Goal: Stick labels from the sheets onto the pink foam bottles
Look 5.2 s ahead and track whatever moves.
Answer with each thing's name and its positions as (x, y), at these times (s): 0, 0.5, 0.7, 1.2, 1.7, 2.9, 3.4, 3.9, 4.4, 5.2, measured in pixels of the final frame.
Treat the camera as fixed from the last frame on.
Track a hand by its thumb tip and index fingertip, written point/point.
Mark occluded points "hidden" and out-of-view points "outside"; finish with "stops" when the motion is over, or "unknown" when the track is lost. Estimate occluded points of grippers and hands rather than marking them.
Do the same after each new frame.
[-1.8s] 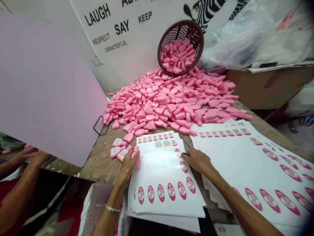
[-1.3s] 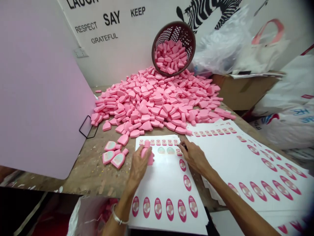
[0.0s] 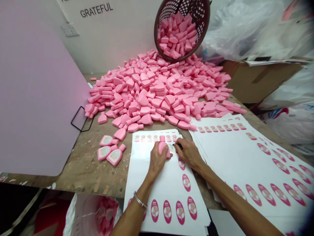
black tweezers: (178, 145) (177, 144) (178, 148) (185, 149) (183, 154) (180, 149) (171, 143) (141, 128) (170, 143) (167, 143)
pink foam bottle: (163, 148) (163, 148) (163, 147) (163, 151) (164, 154) (164, 154) (148, 170) (118, 157) (114, 160) (114, 160)
pink foam bottle: hidden hidden hidden hidden hidden hidden hidden (144, 119) (149, 155) (152, 150)
pale green label: hidden hidden (170, 150) (166, 152) (163, 158) (164, 156) (146, 172) (127, 165) (114, 160) (114, 160)
left hand: (169, 144)/(165, 145) (169, 144)/(165, 145) (167, 143)/(164, 144) (152, 142)/(167, 144) (152, 145)/(168, 147) (169, 158)/(169, 151) (149, 166)/(152, 166) (117, 153)/(116, 149) (156, 152)/(153, 152) (156, 145)/(155, 146)
right hand: (176, 145)/(176, 146) (173, 144)/(175, 145) (173, 148)/(177, 148) (173, 148)/(171, 146) (170, 154)/(168, 151) (175, 148)/(174, 144) (160, 147)/(164, 138) (139, 131)/(139, 128) (168, 142)/(167, 144) (166, 144)/(165, 145)

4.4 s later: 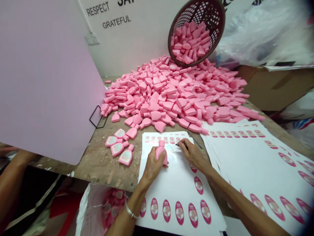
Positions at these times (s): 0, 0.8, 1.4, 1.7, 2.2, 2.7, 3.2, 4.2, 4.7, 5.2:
black tweezers: (182, 144) (177, 145) (177, 145) (178, 147) (184, 148) (181, 154) (178, 153) (150, 134) (141, 133) (190, 142)
pink foam bottle: (161, 153) (163, 150) (163, 150) (163, 150) (164, 150) (164, 151) (164, 150) (138, 162) (126, 158) (128, 162)
pink foam bottle: hidden hidden hidden hidden hidden hidden hidden (130, 134) (134, 138) (157, 152)
pale green label: (170, 149) (170, 149) (170, 148) (170, 147) (169, 148) (166, 153) (165, 152) hidden hidden (127, 162)
left hand: (168, 151)/(164, 152) (168, 145)/(166, 146) (167, 146)/(165, 146) (165, 145)/(165, 146) (157, 142)/(168, 146) (155, 144)/(170, 147) (154, 143)/(169, 147) (138, 161)/(139, 165) (127, 149)/(123, 143) (158, 147)/(161, 150)
right hand: (180, 143)/(178, 145) (176, 145)/(176, 146) (175, 146)/(177, 145) (172, 147)/(176, 148) (175, 147)/(174, 144) (172, 151)/(169, 150) (170, 151)/(168, 149) (148, 137)/(145, 129) (141, 134)/(136, 133) (184, 141)/(186, 142)

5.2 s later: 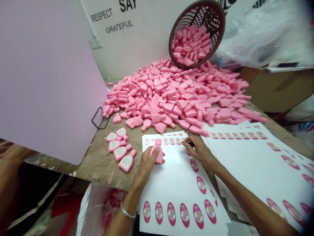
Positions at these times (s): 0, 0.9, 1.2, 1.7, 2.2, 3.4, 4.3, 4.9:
black tweezers: (189, 143) (269, 165) outside (216, 176) (201, 177) (203, 180) stops
white label sheet: (174, 182) (233, 190) (273, 184) (263, 179) stops
pink foam bottle: (156, 153) (154, 158) (154, 159) (168, 170) (182, 181) (183, 181) (181, 178) (181, 178)
pale green label: hidden hidden (193, 181) (193, 181) (193, 181) (193, 181) (184, 180) (182, 179)
left hand: (158, 147)/(160, 150) (156, 154)/(157, 155) (158, 155)/(157, 156) (170, 163)/(169, 164) (186, 177)/(186, 175) (187, 176)/(186, 175) (169, 166)/(184, 169) (174, 168)/(186, 171)
right hand: (183, 142)/(185, 143) (250, 160)/(249, 164) (295, 157)/(299, 162) (212, 174)/(213, 174) (199, 177)/(199, 178) (198, 179)/(200, 179) (192, 177)/(188, 173) (191, 177)/(187, 174)

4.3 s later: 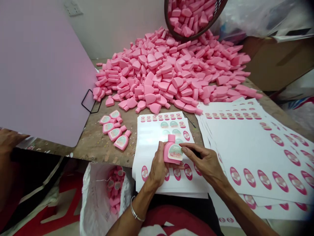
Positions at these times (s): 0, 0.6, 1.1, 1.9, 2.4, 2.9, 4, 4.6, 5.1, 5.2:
black tweezers: (194, 151) (192, 151) (179, 139) (180, 142) (180, 151) (179, 150) (190, 149) (182, 156) stops
pink foam bottle: (172, 151) (172, 150) (164, 157) (122, 147) stops
pink foam bottle: hidden hidden hidden (151, 141) (163, 157) stops
pale green label: (175, 152) (173, 151) (165, 158) (122, 148) stops
pale green label: (171, 154) (171, 154) (171, 154) (171, 154) (171, 154) (171, 154) (173, 150) (163, 157) stops
left hand: (161, 141)/(176, 144) (165, 142)/(177, 145) (170, 157)/(169, 152) (154, 138)/(155, 138) (168, 153)/(168, 153) (166, 153)/(167, 154) (154, 147)/(164, 149) (150, 146)/(165, 147) stops
right hand: (182, 149)/(179, 146) (181, 149)/(178, 147) (167, 143)/(170, 132) (171, 142)/(172, 144) (178, 150)/(179, 152) (178, 149)/(178, 151) (180, 147)/(179, 144) (170, 153)/(168, 151) stops

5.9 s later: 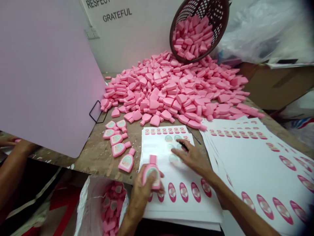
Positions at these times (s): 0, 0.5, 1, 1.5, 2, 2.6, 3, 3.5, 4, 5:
black tweezers: (183, 146) (178, 130) (186, 157) (183, 156) (189, 156) (186, 162) (185, 161) (188, 149) (205, 127) (195, 157)
pink foam bottle: (152, 174) (124, 150) (117, 147) stops
pink foam bottle: hidden (164, 132) (165, 167) (167, 162) (164, 160) (166, 161) (166, 161) (166, 162) (121, 149) (127, 150)
pale green label: (152, 175) (132, 159) (117, 147) stops
pale green label: (174, 159) (174, 159) (174, 159) (174, 158) (175, 157) (168, 164) (167, 164) (167, 163) hidden hidden
left hand: (154, 170)/(156, 170) (140, 149)/(137, 142) (171, 162)/(170, 164) (173, 156)/(170, 157) (164, 153)/(168, 154) (155, 151)/(171, 153) (155, 151)/(171, 152) (174, 164)/(172, 158) (127, 146)/(123, 144) (185, 156)/(182, 157)
right hand: (172, 148)/(175, 139) (171, 135)/(170, 131) (184, 155)/(184, 156) (180, 154)/(181, 156) (181, 156)/(186, 157) (174, 159)/(171, 157) (173, 158)/(171, 158) (173, 157)/(179, 144) (202, 127)/(205, 125) (193, 156)/(193, 159)

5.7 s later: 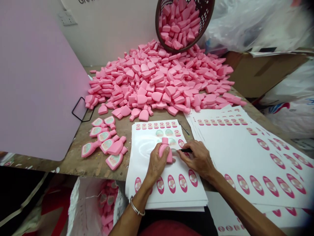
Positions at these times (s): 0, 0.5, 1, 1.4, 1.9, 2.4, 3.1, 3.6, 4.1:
black tweezers: (186, 151) (186, 149) (182, 150) (182, 151) (176, 142) (144, 145) (118, 134) (99, 175) hidden
pink foam bottle: (115, 161) (115, 161) (115, 161) (115, 161) (115, 161) (115, 161) (115, 161) (82, 212) hidden
pink foam bottle: (108, 145) (108, 145) (108, 145) (108, 145) (108, 145) (108, 145) (108, 145) (76, 192) hidden
pink foam bottle: (116, 147) (116, 147) (116, 147) (116, 147) (116, 147) (116, 147) (114, 146) (86, 198) hidden
pink foam bottle: (165, 152) (163, 150) (163, 151) (163, 151) (167, 155) (71, 147) (91, 123) (84, 157) hidden
labeled pink foam bottle: (96, 131) (96, 131) (96, 131) (96, 131) (96, 131) (96, 131) (96, 131) (74, 176) hidden
labeled pink foam bottle: (109, 121) (109, 121) (109, 121) (109, 121) (109, 121) (109, 121) (109, 121) (99, 155) hidden
pale green label: (175, 152) (169, 151) (165, 152) (164, 152) (168, 156) hidden hidden hidden hidden
left hand: (170, 146)/(169, 146) (155, 141)/(169, 144) (153, 141)/(169, 143) (154, 141)/(169, 144) (178, 166)/(173, 152) (80, 144)/(81, 141) (96, 113)/(100, 116) (80, 147)/(88, 150) (62, 187)/(63, 200)
right hand: (180, 151)/(183, 151) (175, 147)/(173, 145) (171, 148)/(169, 146) (170, 148)/(169, 146) (166, 153)/(169, 134) (140, 159)/(140, 139) (119, 155)/(115, 128) (106, 182)/(99, 161) (105, 215)/(88, 206)

